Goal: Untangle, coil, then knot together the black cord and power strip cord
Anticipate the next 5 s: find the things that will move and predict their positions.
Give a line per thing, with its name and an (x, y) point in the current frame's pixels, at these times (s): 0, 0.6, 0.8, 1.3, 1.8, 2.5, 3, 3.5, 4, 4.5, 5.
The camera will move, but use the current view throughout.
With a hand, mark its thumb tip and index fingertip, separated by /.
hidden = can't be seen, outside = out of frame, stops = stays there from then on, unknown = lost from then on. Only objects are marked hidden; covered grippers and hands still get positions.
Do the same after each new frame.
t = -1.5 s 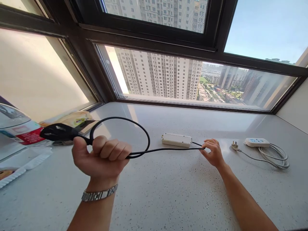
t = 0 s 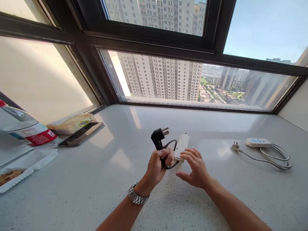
cream power strip with black cord: (176, 149) (177, 163) (177, 166) (182, 169) (184, 167) (191, 168) (194, 162) (195, 162) (190, 164) (189, 163) (189, 158)
left hand: (168, 150)/(160, 160) (144, 149)/(143, 158) (154, 151)/(151, 160) (171, 144)/(167, 153) (170, 146)/(168, 145) (176, 151)/(176, 145) (175, 152)/(174, 144) (175, 152)/(176, 146) (176, 155)/(184, 145) (176, 156)/(184, 148) (172, 152)/(181, 148)
right hand: (176, 174)/(178, 159) (177, 186)/(178, 159) (181, 177)/(184, 150) (170, 191)/(175, 160) (179, 183)/(178, 160) (204, 180)/(204, 170) (205, 170)/(205, 162) (209, 169)/(205, 160) (204, 163)/(193, 157) (203, 164)/(190, 156) (173, 187)/(170, 179)

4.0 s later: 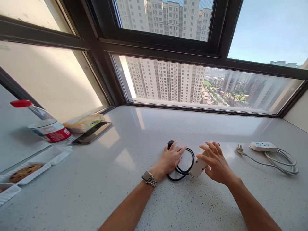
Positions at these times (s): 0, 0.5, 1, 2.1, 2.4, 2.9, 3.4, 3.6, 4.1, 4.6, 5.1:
cream power strip with black cord: (193, 166) (192, 164) (193, 159) (215, 143) (214, 142) (231, 134) (240, 130) (240, 130) (240, 130) (241, 131) (229, 138)
white power strip with grey cord: (269, 153) (269, 153) (269, 153) (269, 153) (269, 153) (269, 153) (269, 153) (268, 153) (264, 153) (264, 153) (249, 155)
left hand: (179, 155)/(187, 147) (180, 157)/(188, 149) (176, 153)/(185, 149) (178, 149)/(180, 147) (179, 149)/(180, 149) (177, 148)/(178, 150) (178, 149)/(179, 151) (178, 148)/(179, 151) (179, 149)/(180, 151) (180, 149)/(180, 152) (200, 179)/(199, 151)
right hand: (207, 165)/(197, 158) (206, 166)/(193, 157) (177, 188)/(174, 179) (187, 165)/(189, 155) (201, 152)/(204, 144) (225, 139)/(225, 136) (238, 149)/(246, 146) (240, 146)/(244, 146) (222, 146)/(223, 145) (222, 147)/(224, 145) (196, 164)/(197, 158)

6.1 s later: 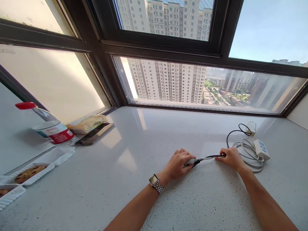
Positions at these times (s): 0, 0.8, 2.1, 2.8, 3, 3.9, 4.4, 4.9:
cream power strip with black cord: (228, 142) (228, 142) (214, 145) (210, 143) (207, 142) (205, 152) (212, 147) (228, 146)
white power strip with grey cord: (250, 154) (247, 153) (230, 149) (227, 154) (226, 157) (229, 154) (234, 154) (245, 161)
left hand: (192, 164)/(196, 159) (190, 164)/(195, 146) (180, 147)/(172, 156) (192, 162)/(190, 152) (191, 162)/(191, 154) (189, 155)/(178, 159) (188, 147)/(178, 159) (188, 127)/(194, 140)
right hand: (216, 157)/(222, 158) (212, 148)/(218, 158) (225, 142)/(229, 150) (212, 152)/(215, 147) (207, 156)/(209, 140) (207, 153)/(217, 161) (218, 146)/(218, 159) unknown

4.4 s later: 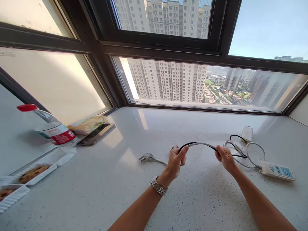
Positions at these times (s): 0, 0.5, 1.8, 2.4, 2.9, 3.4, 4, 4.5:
cream power strip with black cord: (212, 146) (228, 145) (213, 155) (215, 154) (217, 157) (216, 157) (214, 151) (219, 148)
white power strip with grey cord: (233, 154) (243, 162) (238, 160) stops
left hand: (188, 147)/(178, 159) (187, 127)/(194, 140) (183, 146)/(185, 152) (196, 166)/(199, 153) (195, 149)/(189, 145) (198, 156)/(199, 152) (190, 151)/(189, 155) (185, 146)/(184, 151)

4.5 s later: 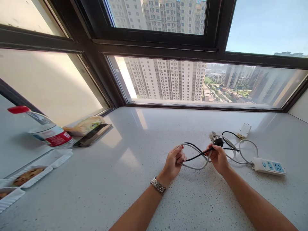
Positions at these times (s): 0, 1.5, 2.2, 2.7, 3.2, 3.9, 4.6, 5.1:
cream power strip with black cord: (217, 146) (208, 138) (207, 142) (207, 141) (215, 147) (214, 147) (199, 136) (204, 145)
white power strip with grey cord: (236, 158) (230, 155) (230, 156) (229, 156) (232, 156) (230, 157) (226, 154) (227, 154)
left hand: (182, 145)/(181, 150) (188, 152)/(188, 158) (195, 160)/(193, 167) (196, 161)/(188, 168) (205, 183)/(200, 182) (205, 171)/(199, 171) (174, 140)/(169, 152) (196, 157)/(184, 164)
right hand: (212, 145)/(210, 147) (214, 148)/(215, 151) (206, 151)/(210, 157) (213, 148)/(213, 147) (211, 148)/(211, 153) (206, 152)/(207, 159) (207, 152)/(204, 146) (207, 150)/(211, 142)

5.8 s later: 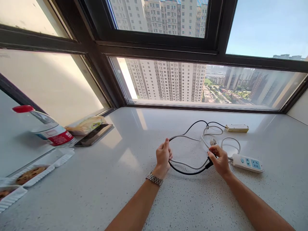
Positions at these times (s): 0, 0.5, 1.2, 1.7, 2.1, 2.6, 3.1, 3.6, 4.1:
cream power strip with black cord: (190, 132) (188, 132) (188, 132) (186, 137) (188, 134) (187, 134) (185, 130) stops
white power strip with grey cord: (221, 150) (220, 152) (217, 150) (222, 139) (222, 150) (222, 148) (221, 149) (220, 140) (218, 135)
left hand: (169, 138)/(166, 150) (171, 137)/(166, 148) (167, 137)/(160, 146) (169, 143)/(163, 150) (173, 140)/(170, 148) (174, 140)/(171, 147) (172, 140)/(174, 144) (169, 138)/(170, 143) (163, 138)/(163, 142)
right hand: (209, 152)/(209, 152) (199, 173)/(196, 170) (218, 150)/(219, 152) (234, 142)/(234, 142) (200, 158)/(198, 150) (211, 150)/(207, 150) (208, 161)/(204, 161) (221, 145)/(221, 142) (239, 137)/(242, 137)

